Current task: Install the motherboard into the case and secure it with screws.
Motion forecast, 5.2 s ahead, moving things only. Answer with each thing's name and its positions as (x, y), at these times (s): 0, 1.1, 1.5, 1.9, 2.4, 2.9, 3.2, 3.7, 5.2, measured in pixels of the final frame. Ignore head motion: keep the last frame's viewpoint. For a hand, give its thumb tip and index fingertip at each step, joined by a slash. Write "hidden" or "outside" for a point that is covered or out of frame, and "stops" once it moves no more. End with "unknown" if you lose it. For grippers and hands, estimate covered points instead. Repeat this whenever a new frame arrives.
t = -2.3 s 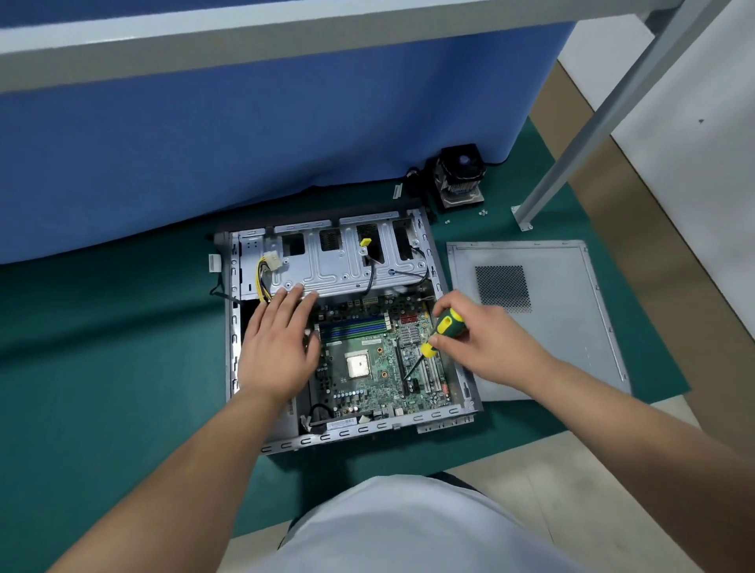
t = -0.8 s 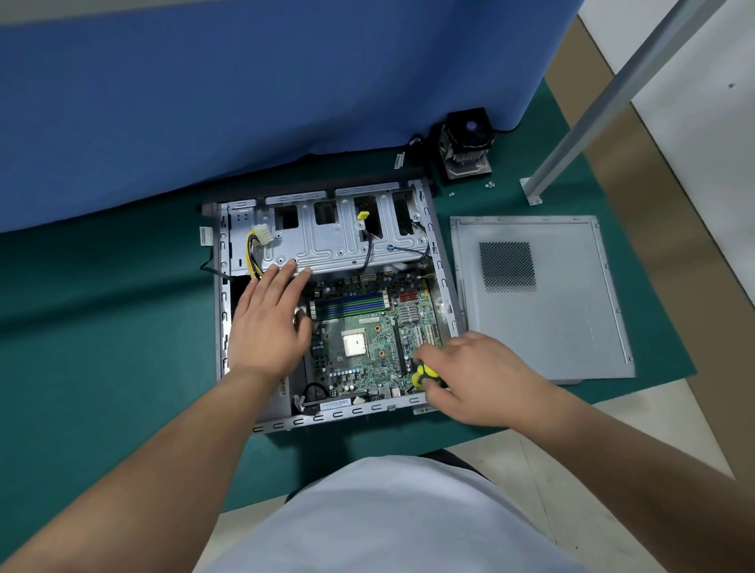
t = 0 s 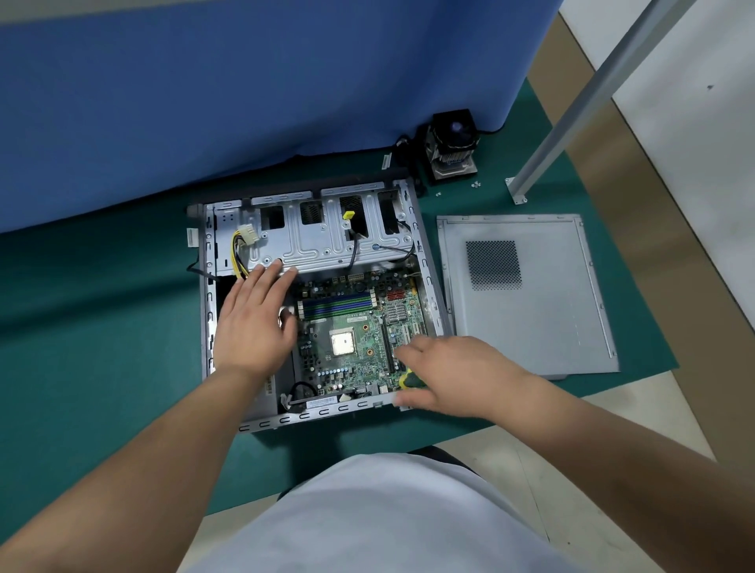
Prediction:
yellow and green screwdriver: (407, 379) (405, 377) (405, 378) (410, 377) (398, 379) (403, 375) (403, 379) (420, 336) (449, 181)
left hand: (286, 314)/(287, 268) (285, 315)/(287, 268) (285, 315)/(287, 268) (284, 314)/(287, 268) (285, 315)/(287, 269) (285, 315)/(287, 269) (286, 314)/(288, 269) (314, 299)/(320, 287) (379, 215)/(371, 180)
right hand: (395, 394)/(403, 360) (390, 394)/(405, 368) (392, 393)/(404, 371) (397, 391)/(400, 369) (381, 403)/(404, 369) (388, 393)/(398, 362) (398, 386)/(403, 370) (408, 342)/(416, 322) (443, 192)/(444, 188)

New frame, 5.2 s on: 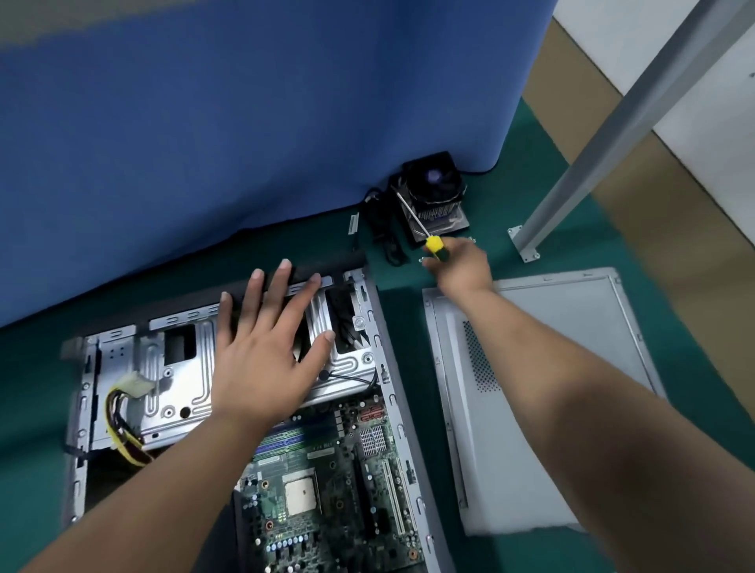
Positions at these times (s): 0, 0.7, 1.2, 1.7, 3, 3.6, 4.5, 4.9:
yellow and green screwdriver: (433, 242) (438, 252) (476, 345) (401, 472) (350, 466) (350, 461) (344, 473) (379, 450)
small silver screw: hidden hidden hidden (335, 521) (211, 486) (201, 488) (225, 467) (257, 488)
left hand: (324, 328)/(311, 277) (324, 329)/(311, 279) (331, 346)/(325, 299) (327, 531)/(338, 511) (213, 488)/(214, 479) (207, 493)/(218, 477) (224, 480)/(252, 466) (214, 489)/(225, 472)
right hand: (427, 258)/(428, 251) (436, 266)/(433, 268) (428, 360)/(429, 350) (330, 533)/(355, 501) (396, 451)/(409, 418) (401, 448)/(412, 420) (394, 456)/(408, 439) (424, 433)/(437, 414)

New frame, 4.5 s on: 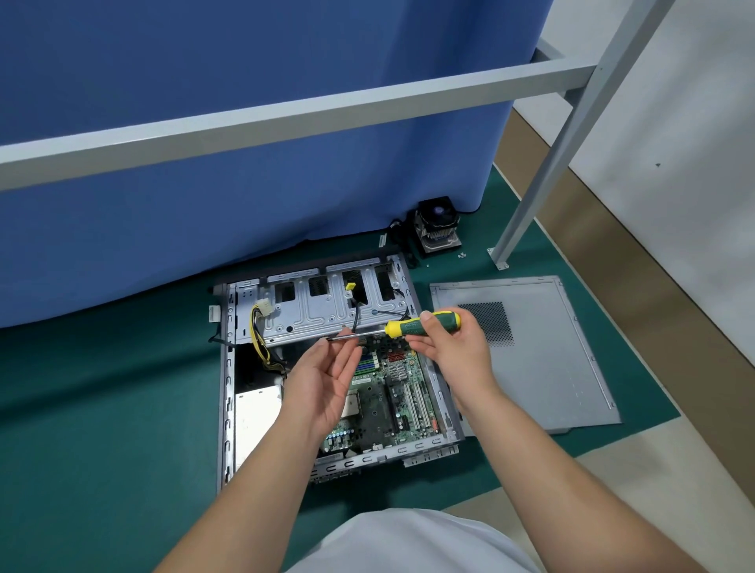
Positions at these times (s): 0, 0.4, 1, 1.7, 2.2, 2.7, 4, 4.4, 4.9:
yellow and green screwdriver: (400, 328) (417, 321) (419, 369) (430, 403) (432, 414) (434, 423) (431, 408) (428, 427) (427, 426)
small silver screw: (329, 339) (352, 341) (397, 410) hidden hidden hidden hidden hidden hidden
left hand: (330, 344)/(342, 342) (320, 353)/(325, 347) (306, 373)/(297, 333) (303, 375)/(295, 334) (302, 375)/(295, 334) (301, 377)/(295, 335) (301, 380)/(297, 334) stops
right hand: (426, 313)/(432, 314) (440, 307)/(446, 304) (415, 370)/(413, 346) (423, 414)/(420, 390) (421, 430)/(428, 407) (411, 424)/(431, 411) (454, 424)/(426, 413) (424, 434)/(430, 406) (426, 426)/(426, 400)

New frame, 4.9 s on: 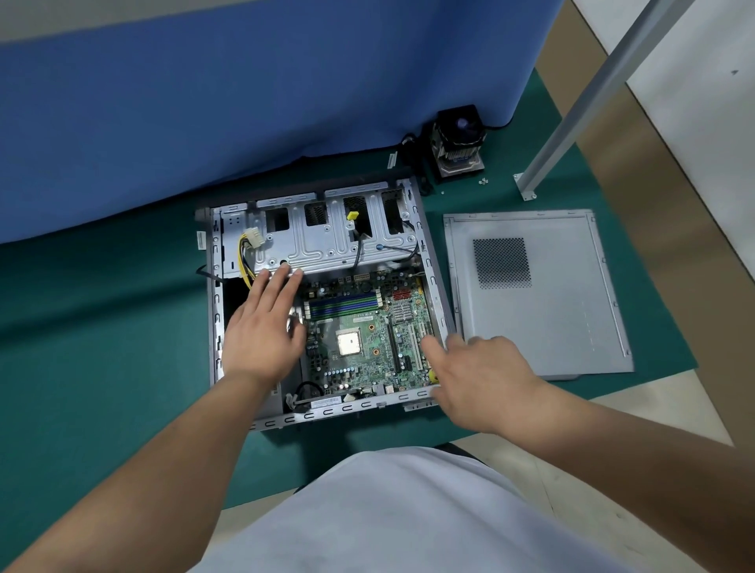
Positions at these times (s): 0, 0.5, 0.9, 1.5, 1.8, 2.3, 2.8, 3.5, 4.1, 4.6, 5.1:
yellow and green screwdriver: (433, 376) (433, 374) (432, 375) (431, 377) (432, 377) (434, 378) (432, 376) (433, 378) (439, 347) (433, 275) (466, 216)
left hand: (299, 322)/(293, 270) (298, 323)/(293, 270) (298, 323)/(293, 270) (298, 322)/(293, 270) (298, 322)/(294, 270) (298, 323)/(293, 271) (298, 323)/(293, 271) (298, 324)/(293, 272) (300, 320)/(296, 275) (402, 261)/(414, 268) (390, 212)/(391, 190)
right hand: (433, 376)/(434, 349) (424, 369)/(434, 343) (421, 368)/(437, 346) (434, 379)/(433, 356) (427, 380)/(429, 350) (430, 376)/(427, 351) (426, 373)/(432, 351) (437, 374)/(431, 352) (442, 341)/(444, 321) (457, 304)/(463, 288) (454, 227)/(457, 241)

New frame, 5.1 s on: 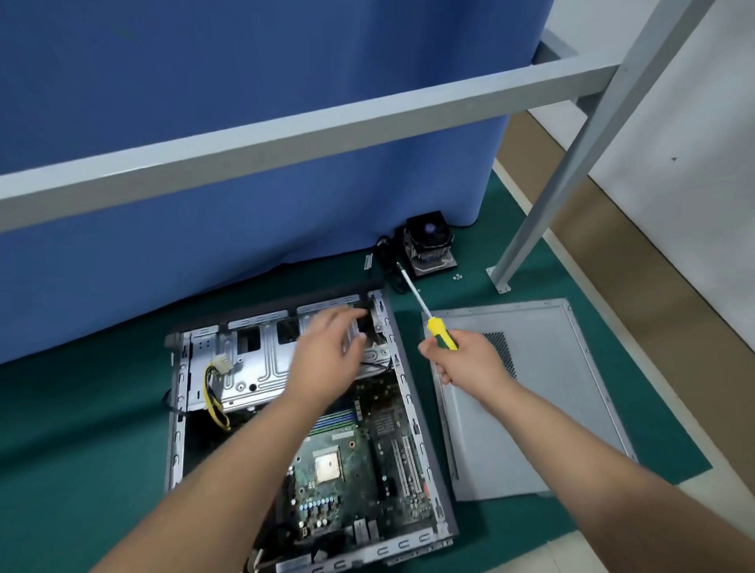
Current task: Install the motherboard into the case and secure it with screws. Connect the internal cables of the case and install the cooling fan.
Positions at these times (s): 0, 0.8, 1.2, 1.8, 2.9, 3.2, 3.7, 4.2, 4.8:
yellow and green screwdriver: (436, 327) (421, 280) (427, 284) (360, 371) (313, 349) stops
small silver screw: hidden hidden hidden (325, 412) (261, 434) (265, 440) (260, 441) (257, 434) (246, 454)
left hand: (358, 332)/(359, 308) (336, 338)/(336, 304) (339, 335)/(337, 304) (321, 414)/(332, 400) (265, 438)/(267, 432) (266, 442)/(270, 437) (262, 441)/(269, 435) (264, 431)/(276, 426) (253, 448)/(269, 446)
right hand: (426, 340)/(430, 353) (421, 289)/(424, 297) (418, 299)/(418, 305) (329, 411)/(335, 401) (317, 360)/(325, 345) (322, 353)/(323, 333) (323, 351)/(326, 329) (271, 425)/(266, 422) (263, 449)/(259, 440)

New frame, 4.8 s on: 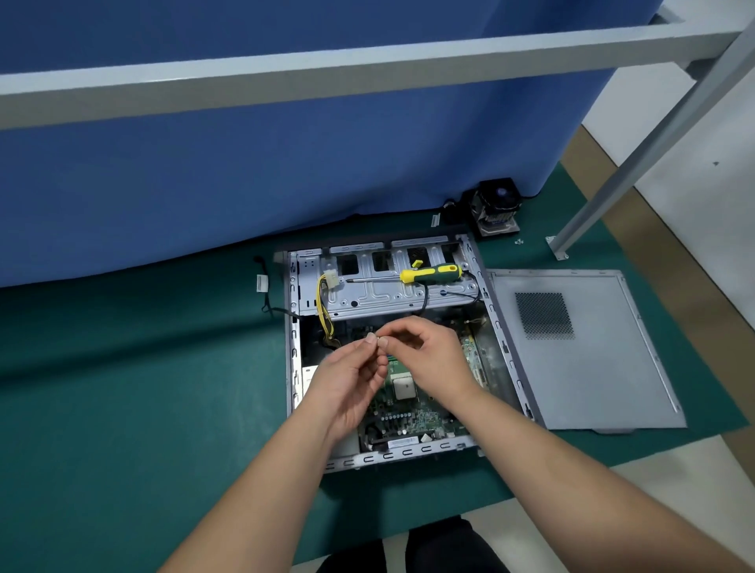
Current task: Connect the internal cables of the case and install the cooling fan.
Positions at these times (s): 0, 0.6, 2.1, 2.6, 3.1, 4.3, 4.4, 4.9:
left hand: (376, 339)/(385, 343) (339, 333)/(343, 311) stops
right hand: (382, 343)/(379, 334) (372, 349)/(370, 348) (363, 331)/(358, 324) (364, 332)/(359, 328) (360, 331)/(357, 325) (361, 331)/(358, 325) (361, 331)/(356, 323) (362, 332)/(353, 321)

